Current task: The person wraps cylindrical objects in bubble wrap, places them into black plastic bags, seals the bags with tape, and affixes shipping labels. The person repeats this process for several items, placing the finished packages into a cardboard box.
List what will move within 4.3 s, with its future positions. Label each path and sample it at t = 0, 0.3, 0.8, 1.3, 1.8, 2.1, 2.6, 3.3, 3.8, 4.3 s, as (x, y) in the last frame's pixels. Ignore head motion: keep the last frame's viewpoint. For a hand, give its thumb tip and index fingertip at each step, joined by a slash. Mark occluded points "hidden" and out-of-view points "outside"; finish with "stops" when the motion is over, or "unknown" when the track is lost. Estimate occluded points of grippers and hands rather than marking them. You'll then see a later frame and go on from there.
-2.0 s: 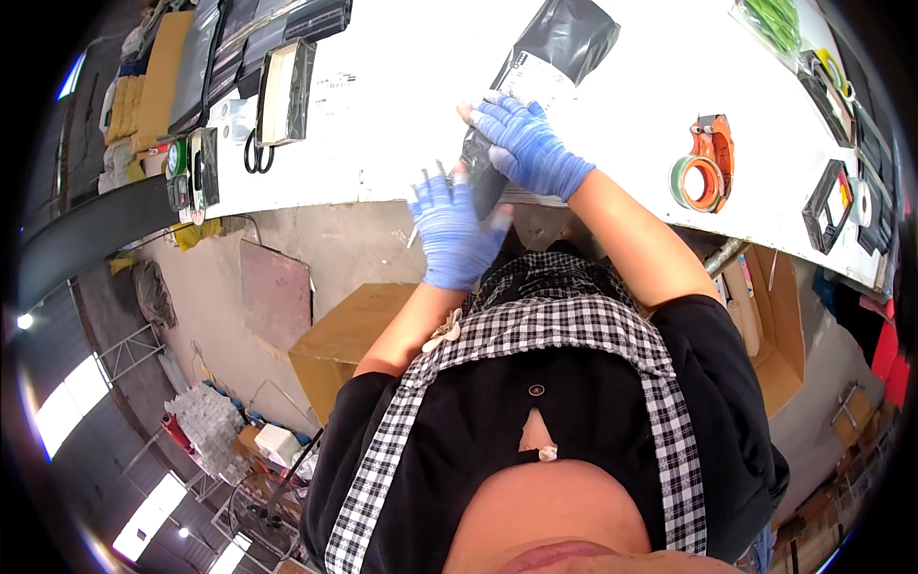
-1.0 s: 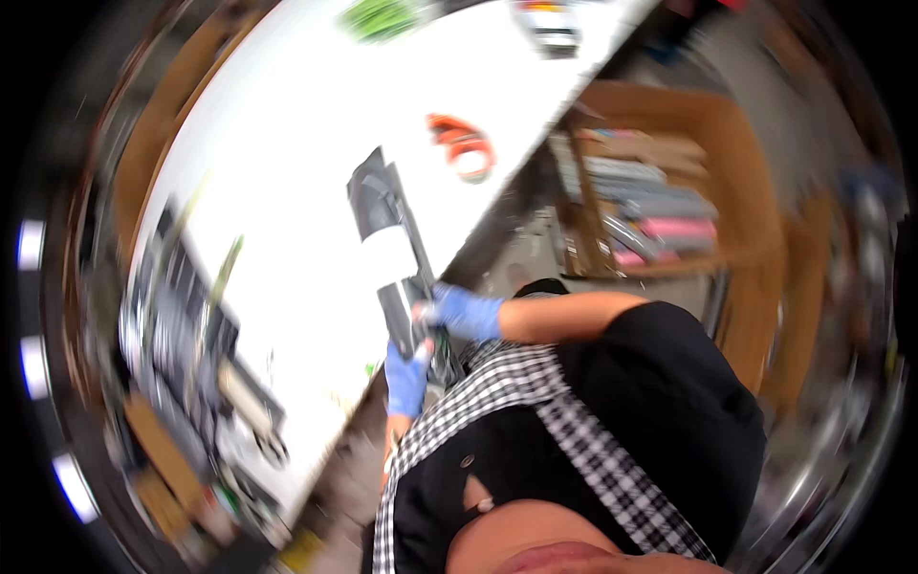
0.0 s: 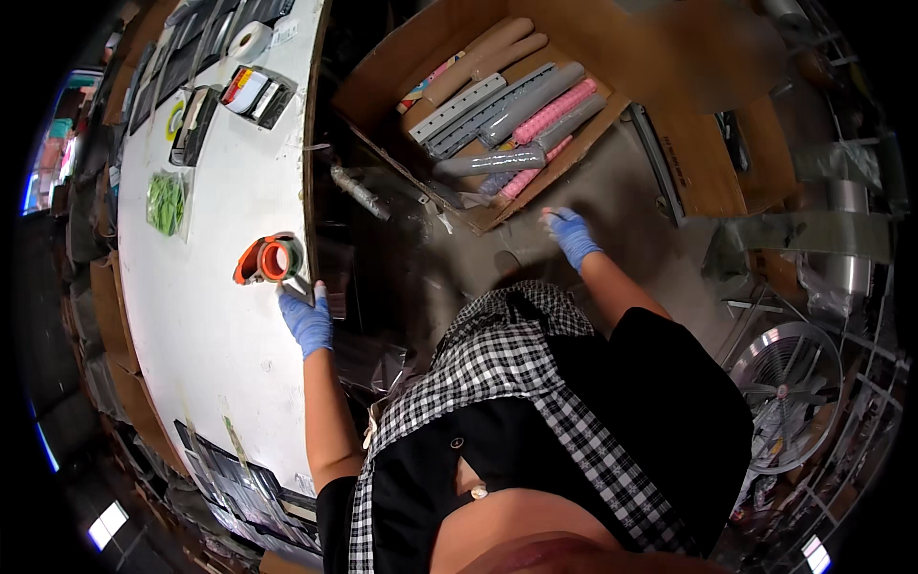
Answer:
grey plastic-wrapped roll: (491, 161) (491, 161) (490, 185) (492, 198) (511, 61) (191, 135) (259, 296) (272, 308) (256, 322) (242, 287)
left hand: (320, 284)/(279, 279) (311, 258)/(264, 246) (312, 274)/(265, 244) (303, 265)/(259, 237) (309, 243)/(273, 227) (315, 349)/(293, 323) (270, 467)/(258, 468) (231, 455)/(221, 451) (265, 373)/(260, 369) (379, 541)/(386, 535)
right hand: (545, 211)/(543, 209) (514, 196)/(518, 191) (491, 203)/(512, 189) (523, 211)/(526, 193) (494, 106)/(515, 97) (221, 246)/(202, 210) (281, 339)/(244, 317) (368, 366)/(386, 363) (276, 362)/(236, 326) (246, 333)/(218, 300)

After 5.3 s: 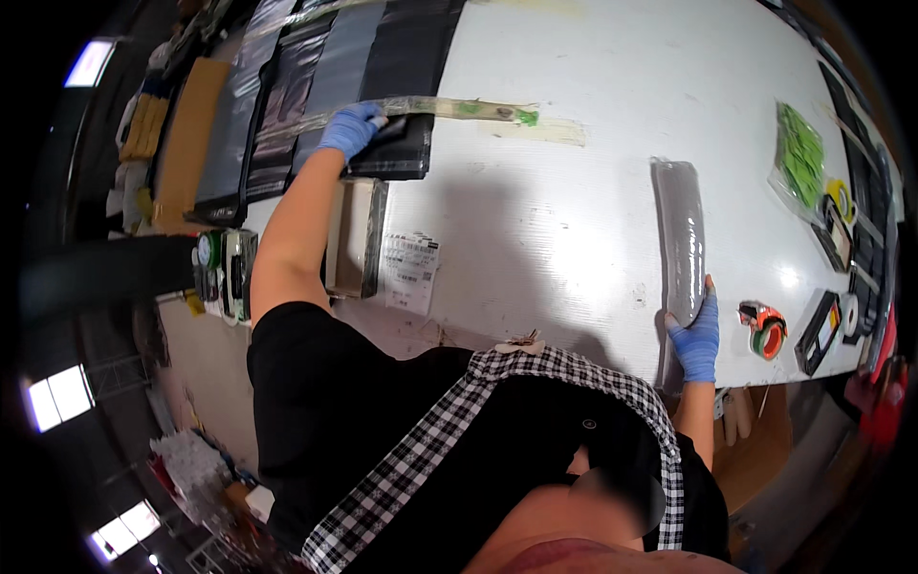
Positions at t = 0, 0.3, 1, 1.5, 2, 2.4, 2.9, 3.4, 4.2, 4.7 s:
grey plastic-wrapped roll: (683, 258) (667, 264) (616, 303) (619, 310) (580, 249) (580, 303) (562, 283) (547, 279) (562, 285) (560, 298)
black plastic mailer bag: (394, 79) (371, 25) (577, 153) (601, 151) (569, 99) (618, 200) (613, 193) (597, 185) stops
right hand: (669, 317)/(711, 275) (662, 346)/(714, 303) (619, 408)/(652, 369) (623, 403)/(652, 354) (620, 185)/(628, 176) (649, 322)/(648, 314) (796, 331)/(798, 324) (796, 330)/(798, 328) (812, 321)/(813, 315) (802, 245)/(800, 240)

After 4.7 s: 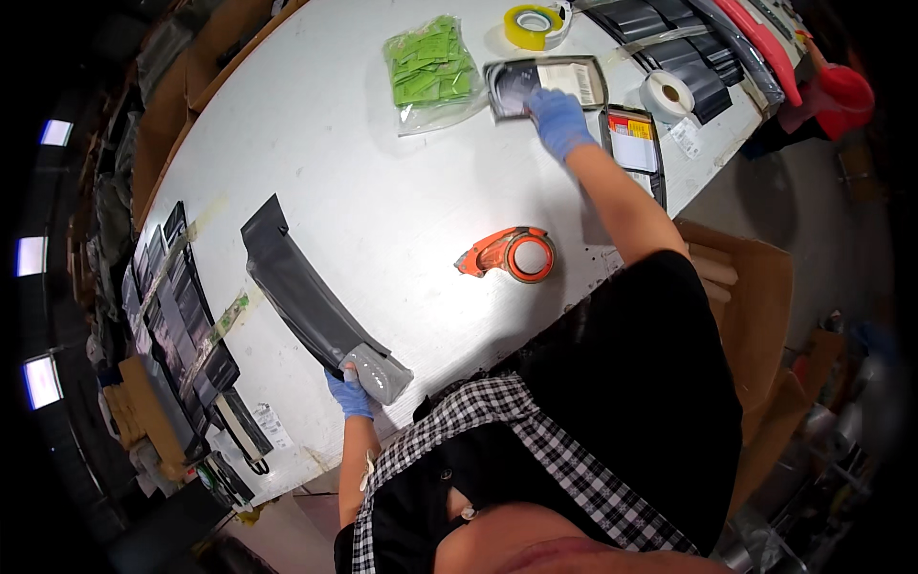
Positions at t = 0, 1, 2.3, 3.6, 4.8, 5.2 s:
black plastic mailer bag: (304, 298) (303, 302) (299, 306) (322, 358) (340, 365) (348, 366)
shallow black tray of cards and packets: (545, 86) (516, 158) stops
left hand: (348, 365)/(335, 353) (350, 372)/(338, 360) (343, 347)/(338, 346) (371, 414)/(371, 411) (380, 411)/(378, 408) (358, 427)/(347, 417)
right hand: (533, 112)/(529, 109) (555, 136)/(566, 133) (372, 365)/(361, 340) (379, 395)/(383, 352) (372, 416)/(369, 408) (515, 392)/(511, 382)

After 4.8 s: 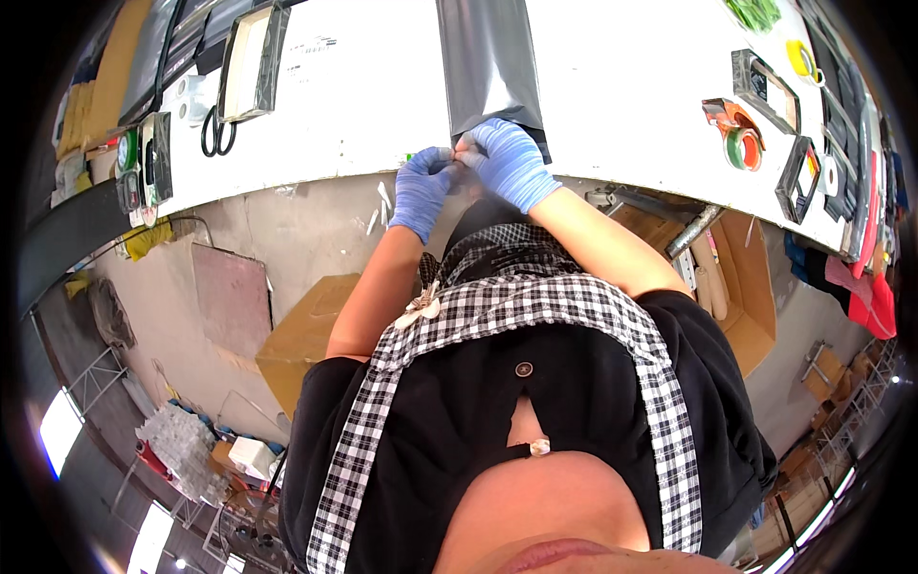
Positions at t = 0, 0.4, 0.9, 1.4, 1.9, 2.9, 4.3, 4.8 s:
black plastic mailer bag: (489, 65) (498, 73) (500, 68) (518, 107) (521, 80) (513, 56) (550, 83) (550, 83)
white shipping label: (311, 63) (311, 63) (311, 63) (311, 63) (311, 63) (293, 74) (557, 158) (530, 148)
left hand: (456, 165)/(455, 161) (421, 160)/(422, 135) (488, 149)/(492, 143) (496, 194)/(501, 200) (485, 179)/(468, 169) (310, 112)/(304, 113) (524, 190)/(526, 187) (520, 193)/(520, 191)
right hand: (461, 157)/(460, 147) (635, 252)/(636, 240) (537, 147)/(535, 134) (551, 189)/(547, 196) (571, 170)/(590, 145) (516, 195)/(514, 137) (572, 146)/(590, 113) (556, 180)/(552, 169)

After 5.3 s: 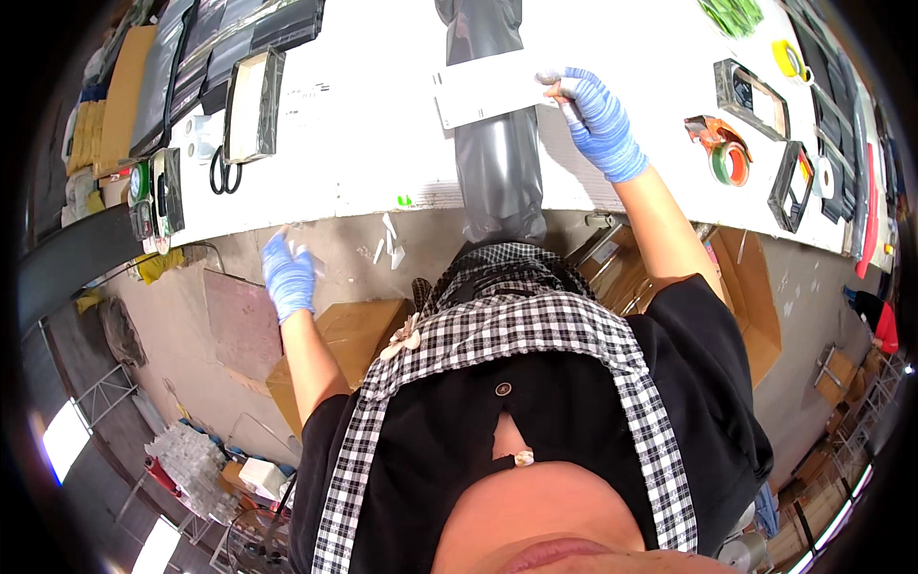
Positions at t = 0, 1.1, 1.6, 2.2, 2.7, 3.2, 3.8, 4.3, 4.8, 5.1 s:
black plastic mailer bag: (495, 132) (496, 118) (503, 156) (495, 158) (507, 159) (460, 150) (450, 136) (482, 142) (516, 118) (441, 107)
white shipping label: (491, 88) (489, 128) (503, 139) (501, 136) (514, 142) hidden hidden hidden hidden (436, 106)
orange tape dispenser: (720, 149) (713, 143) (564, 260) (567, 293) (528, 259) (491, 252) (466, 262) (500, 262) (625, 185) (641, 123)
left hand: (298, 250)/(284, 231) (495, 247)/(458, 170) (482, 231)/(495, 231) (421, 229)/(419, 226) (481, 257)/(446, 222) (459, 250)/(465, 223) (423, 227)/(400, 205) (431, 230)/(415, 204) (468, 228)/(440, 178) (421, 220)/(373, 168)
right hand: (552, 98)/(548, 91) (730, 158)/(742, 139) (571, 272)/(589, 234) (568, 305)/(585, 277) (538, 277)/(547, 244) (502, 274)/(515, 231) (505, 284)/(485, 243) (524, 279)/(514, 248) (639, 172)/(627, 157) (638, 129)/(666, 114)

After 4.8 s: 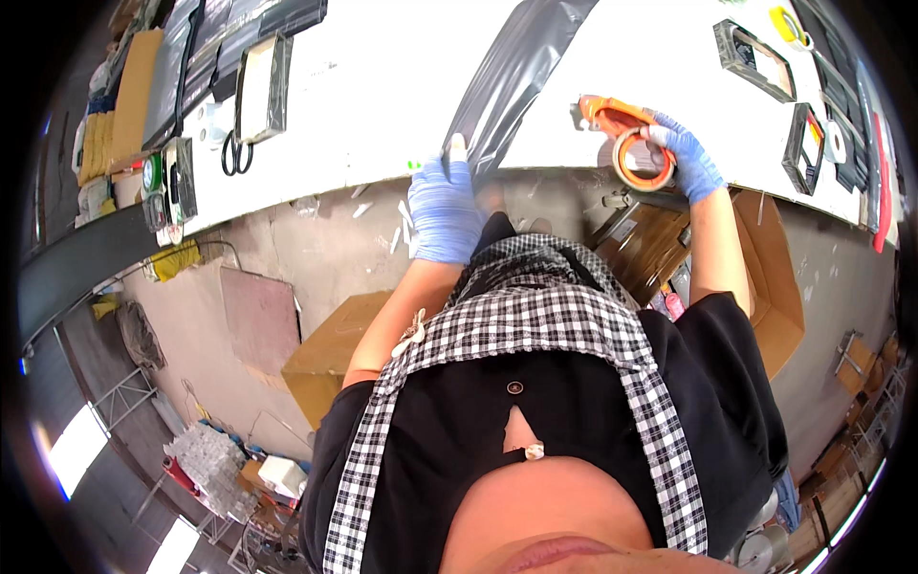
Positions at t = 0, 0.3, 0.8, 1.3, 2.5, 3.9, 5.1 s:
black plastic mailer bag: (512, 80) (438, 75) (643, 77) (768, 449) hidden hidden hidden
white shipping label: hidden (433, 75) (638, 78) hidden hidden hidden hidden
orange tape dispenser: (628, 141) (639, 80) (745, 146) stops
grey plastic-wrapped roll: hidden hidden (711, 347) (711, 347) hidden (653, 341) outside
left hand: (471, 193)/(439, 142) (425, 188)/(375, 139) (559, 209)/(547, 131) (587, 156)/(608, 119) (538, 187)/(552, 121) (605, 45)/(670, 24) (200, 28)/(200, 20)
right hand: (642, 130)/(630, 118) (638, 89)/(666, 73) (585, 139)/(595, 117) (750, 438)/(746, 424) (609, 145)/(626, 117) (632, 321)/(621, 316) (428, 35)/outside

